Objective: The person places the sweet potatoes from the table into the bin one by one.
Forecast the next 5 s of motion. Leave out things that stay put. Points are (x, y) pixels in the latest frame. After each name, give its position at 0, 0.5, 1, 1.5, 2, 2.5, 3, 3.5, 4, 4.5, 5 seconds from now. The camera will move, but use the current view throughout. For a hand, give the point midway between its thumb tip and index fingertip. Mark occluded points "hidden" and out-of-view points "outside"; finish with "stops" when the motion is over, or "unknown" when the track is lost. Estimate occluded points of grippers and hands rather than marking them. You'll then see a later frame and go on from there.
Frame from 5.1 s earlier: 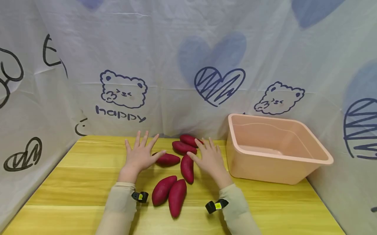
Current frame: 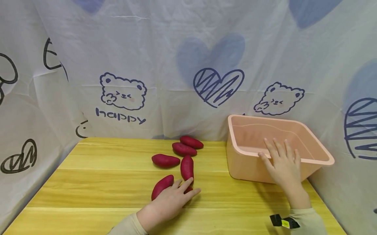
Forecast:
purple-red sweet potato: (182, 199) (182, 197) (183, 193) (184, 188) (188, 176) (192, 161) (201, 148) (211, 136) (222, 125) (234, 119) (247, 120)
left hand: (191, 194) (191, 191) (192, 189) (192, 185) (197, 174) (198, 160) (205, 148) (215, 136) (227, 126) (237, 118) (248, 119)

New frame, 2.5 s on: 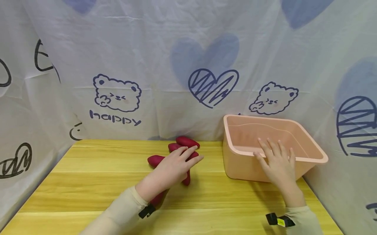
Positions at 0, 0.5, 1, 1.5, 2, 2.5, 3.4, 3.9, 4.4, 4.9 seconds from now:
purple-red sweet potato: (187, 162) (196, 148) (206, 136) (217, 125) (230, 120) (242, 120) (253, 130) (252, 130) (240, 147) (240, 147)
left hand: (194, 161) (201, 149) (211, 137) (223, 127) (232, 118) (243, 119) (253, 129) (252, 130) stops

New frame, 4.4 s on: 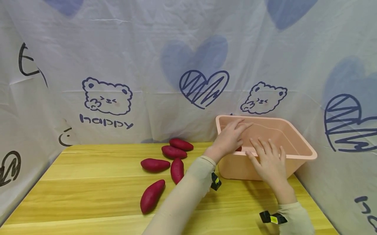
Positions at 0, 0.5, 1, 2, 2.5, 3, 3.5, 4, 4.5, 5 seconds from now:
left hand: (243, 130) (242, 129) (236, 133) (212, 140) (195, 144) (187, 154) (177, 170) (170, 176) (165, 181) (163, 184)

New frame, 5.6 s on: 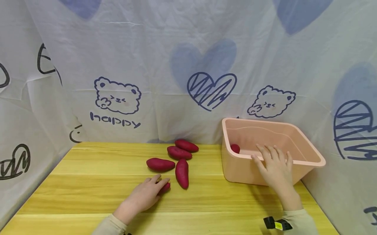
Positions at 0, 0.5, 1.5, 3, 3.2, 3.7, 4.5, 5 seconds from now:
purple-red sweet potato: (157, 192) (158, 187) (172, 170) (211, 138) (217, 135) (228, 128) (246, 123) (252, 129)
left hand: (165, 184) (167, 178) (180, 162) (215, 135) (221, 132) (230, 125) (248, 122) (254, 127)

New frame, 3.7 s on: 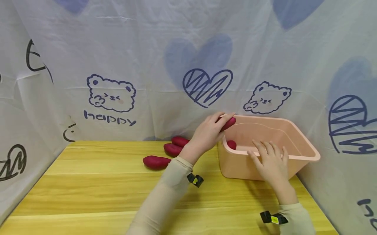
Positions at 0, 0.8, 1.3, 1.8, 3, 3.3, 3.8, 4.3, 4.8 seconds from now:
purple-red sweet potato: (224, 125) (242, 119) (249, 126) (247, 128) (258, 144) (261, 149) (261, 149) hidden hidden
left hand: (227, 122) (245, 119) (250, 123) (247, 125) (247, 127) (245, 127) (238, 126) (227, 129) (210, 138)

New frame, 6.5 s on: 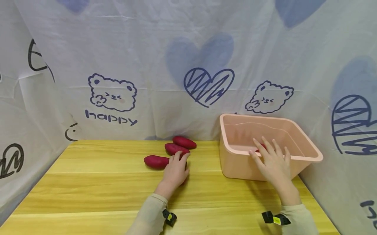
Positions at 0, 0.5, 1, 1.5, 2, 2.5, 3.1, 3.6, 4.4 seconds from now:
purple-red sweet potato: hidden (183, 166) (184, 167) (185, 165) (188, 159) (192, 148) (202, 137) (210, 129) (223, 118)
left hand: (188, 159) (188, 160) (188, 161) (190, 158) (191, 153) (195, 143) (204, 134) (213, 127) (224, 117)

